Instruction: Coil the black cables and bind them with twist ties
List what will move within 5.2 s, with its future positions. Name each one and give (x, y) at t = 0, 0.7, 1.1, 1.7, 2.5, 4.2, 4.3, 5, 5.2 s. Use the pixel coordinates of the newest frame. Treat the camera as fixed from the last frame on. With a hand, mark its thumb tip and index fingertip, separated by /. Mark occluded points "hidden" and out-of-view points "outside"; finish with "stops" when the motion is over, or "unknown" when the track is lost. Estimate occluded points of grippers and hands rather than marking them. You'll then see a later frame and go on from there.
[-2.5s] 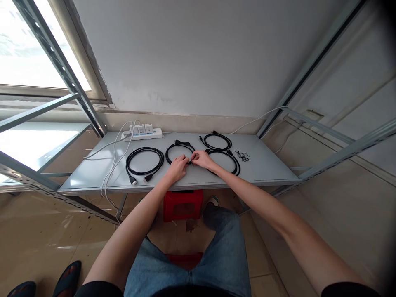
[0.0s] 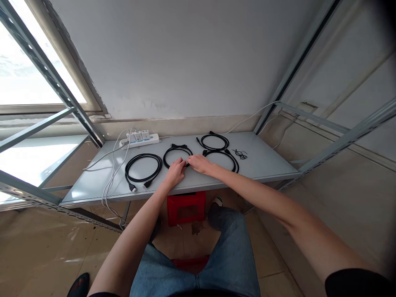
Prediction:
coiled black cable: (178, 156) (178, 157) (178, 157) (179, 157) (178, 156) (179, 155) (177, 154) (181, 157) (189, 158)
left hand: (183, 167)/(186, 169) (183, 167)/(186, 169) (183, 167)/(186, 169) (183, 168)/(186, 169) (181, 170)/(186, 170) (183, 165)/(184, 165) (183, 165)/(183, 166) (193, 164)/(191, 165) (186, 166)/(196, 158)
right hand: (192, 164)/(190, 166) (189, 167)/(189, 168) (195, 165)/(191, 167) (191, 169)/(191, 172) (192, 168)/(187, 170) (265, 157)/(262, 155) (265, 159)/(262, 157) (260, 159)/(261, 158) (261, 159)/(262, 159)

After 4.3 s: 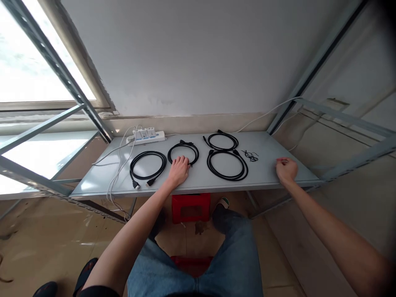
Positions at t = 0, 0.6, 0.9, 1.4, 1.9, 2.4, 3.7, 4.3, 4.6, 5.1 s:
coiled black cable: (183, 153) (187, 156) (195, 157) (191, 159) (192, 154) (187, 152) (192, 154) stops
black twist tie: (191, 165) (200, 162) hidden hidden hidden hidden hidden hidden hidden hidden
black twist tie: hidden hidden hidden hidden hidden hidden (248, 147) (199, 155) (199, 157) (199, 159)
left hand: (189, 165)/(188, 165) (199, 164)/(197, 165) (192, 166)/(202, 158) (187, 170)/(190, 172) (199, 164)/(196, 161) (186, 165)/(192, 162) (199, 163)/(198, 166) (198, 163)/(198, 166) (199, 164)/(199, 167) (196, 164)/(199, 163)
right hand: (281, 162)/(277, 160) (275, 162)/(276, 162) (275, 162)/(277, 162) (275, 162)/(276, 161) (275, 161)/(276, 159) (264, 156)/(261, 151) (246, 144)/(245, 148) (200, 153)/(199, 154) (202, 150)/(201, 151) (206, 157)/(202, 159)

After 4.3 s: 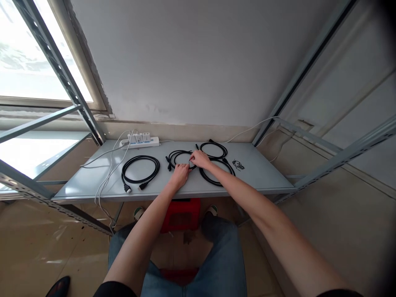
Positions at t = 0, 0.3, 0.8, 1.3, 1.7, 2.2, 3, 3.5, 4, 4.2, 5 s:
black twist tie: (190, 162) (190, 164) (190, 165) (192, 166) (191, 167) (189, 167) (190, 170) stops
left hand: (190, 170)/(189, 172) (190, 170)/(189, 173) (188, 170)/(190, 169) (186, 171)/(190, 171) (185, 171)/(189, 170) stops
right hand: (191, 160)/(190, 161) (194, 157)/(193, 159) (197, 164)/(193, 166) (201, 168)/(194, 169) (198, 175)/(192, 168) (196, 171)/(192, 170) (196, 172)/(196, 177) (193, 168)/(193, 173) (197, 169)/(193, 169) (195, 168)/(193, 169) (194, 170)/(193, 172)

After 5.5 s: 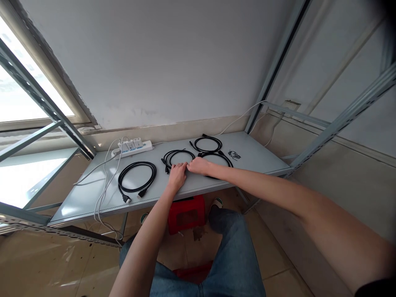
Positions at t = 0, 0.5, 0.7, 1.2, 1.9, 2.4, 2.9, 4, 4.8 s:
coiled black cable: (179, 161) (180, 160) (179, 160) (179, 160) (179, 160) (180, 160) (179, 161) (178, 148) (178, 148)
black twist tie: (187, 167) (189, 168) (189, 166) (187, 165) (188, 165) (188, 165) (188, 167) (184, 154) (182, 154)
left hand: (181, 173)/(187, 170) (182, 173)/(187, 170) (182, 172)/(187, 170) (181, 173)/(187, 169) (182, 171)/(187, 170) (182, 173)/(187, 170) (188, 167)/(187, 171) (183, 155)/(187, 151) (172, 169)/(171, 174)
right hand: (195, 168)/(192, 170) (190, 167)/(191, 171) (191, 168)/(193, 172) (194, 167)/(193, 170) (196, 165)/(190, 166) (189, 166)/(191, 171) (244, 145)/(243, 145) (261, 158)/(262, 155) (257, 160)/(259, 159)

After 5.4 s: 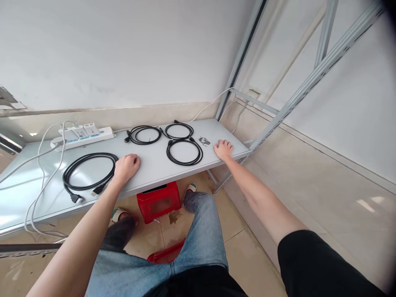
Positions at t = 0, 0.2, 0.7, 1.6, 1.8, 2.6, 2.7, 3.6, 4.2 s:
coiled black cable: (184, 151) (184, 151) (184, 151) (184, 151) (184, 151) (184, 151) (184, 151) (184, 152) (153, 158)
right hand: (217, 145)/(220, 143) (216, 144)/(220, 142) (220, 145)/(221, 143) (220, 145)/(221, 143) (220, 145)/(221, 143) (220, 145)/(221, 143) (220, 145)/(221, 143) (173, 162)/(175, 159) (140, 176)/(139, 175)

